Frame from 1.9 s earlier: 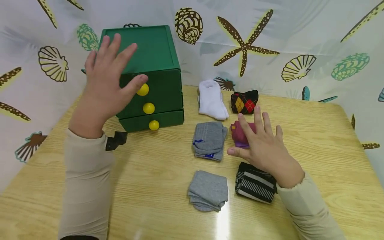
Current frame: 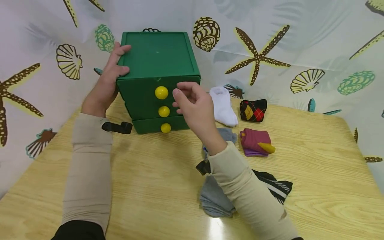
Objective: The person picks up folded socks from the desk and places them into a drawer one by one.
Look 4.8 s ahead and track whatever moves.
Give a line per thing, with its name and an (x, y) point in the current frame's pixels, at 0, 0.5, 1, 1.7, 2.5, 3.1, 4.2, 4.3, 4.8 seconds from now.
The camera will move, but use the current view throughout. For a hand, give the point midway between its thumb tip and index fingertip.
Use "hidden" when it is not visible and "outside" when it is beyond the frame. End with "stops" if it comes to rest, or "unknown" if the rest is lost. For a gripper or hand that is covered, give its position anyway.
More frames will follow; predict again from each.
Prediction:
green drawer with yellow knob: (160, 90) (160, 90) (160, 89) (160, 90) (160, 94) (159, 97) (160, 106) (160, 107) (160, 111)
right hand: (168, 93) (155, 96) (151, 94) (152, 95) (152, 102) (152, 108) (154, 124) (154, 126) (154, 136)

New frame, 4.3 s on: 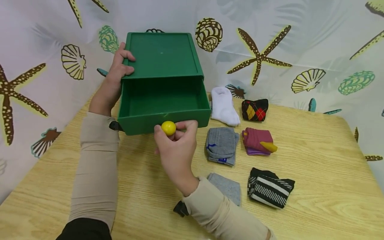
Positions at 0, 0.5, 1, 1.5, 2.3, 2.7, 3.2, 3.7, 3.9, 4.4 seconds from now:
black and white striped socks: (271, 188) (271, 188) (271, 188) (271, 188) (271, 188) (269, 189) (265, 186) (262, 168) (262, 154) (239, 116)
right hand: (159, 125) (159, 135) (160, 137) (184, 151) (253, 180) (249, 180) (246, 177) (248, 161) (248, 147) (229, 111)

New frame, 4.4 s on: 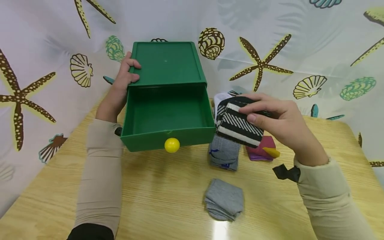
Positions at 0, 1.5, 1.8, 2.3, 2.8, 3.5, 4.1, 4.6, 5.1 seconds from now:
black and white striped socks: (241, 122) (176, 107) (157, 116) (152, 121) stops
right hand: (231, 117) (170, 103) (154, 112) (147, 112) (149, 114) (204, 90) (242, 125) (242, 137) (245, 142)

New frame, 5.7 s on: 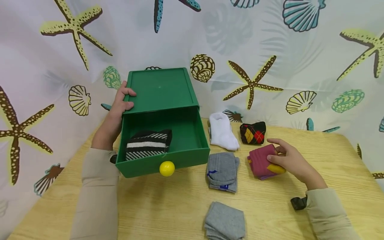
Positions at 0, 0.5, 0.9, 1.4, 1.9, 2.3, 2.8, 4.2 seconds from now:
maroon and yellow socks: (265, 162) (260, 154) (254, 145) (244, 136) (227, 113) (202, 109) (185, 126) (181, 138)
right hand: (249, 145) (248, 140) (242, 131) (233, 123) (219, 101) (196, 97) (170, 113) (162, 123)

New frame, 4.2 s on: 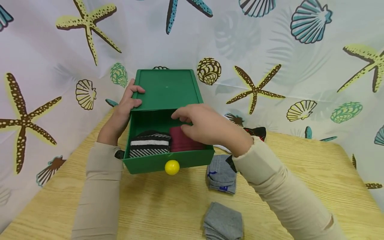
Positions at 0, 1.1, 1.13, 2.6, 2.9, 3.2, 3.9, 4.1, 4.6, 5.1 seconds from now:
green drawer with yellow knob: (169, 142) (169, 141) (169, 141) (168, 133) (168, 126) (168, 121) stops
green drawer with yellow knob: hidden hidden hidden hidden (161, 141) (161, 141) (161, 141) (161, 141) (169, 137) (169, 137)
right hand: (169, 122) (165, 162) (164, 161) (161, 142) (161, 130) (160, 122) (160, 120) (161, 122) (161, 137) (161, 136)

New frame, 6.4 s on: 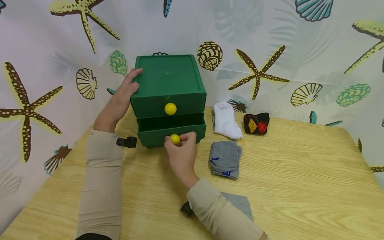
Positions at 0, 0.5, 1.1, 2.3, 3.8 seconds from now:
green drawer with yellow knob: (172, 131) (172, 134) (173, 139) (172, 146) (172, 146)
right hand: (164, 136) (165, 141) (166, 154) (184, 172) (213, 147)

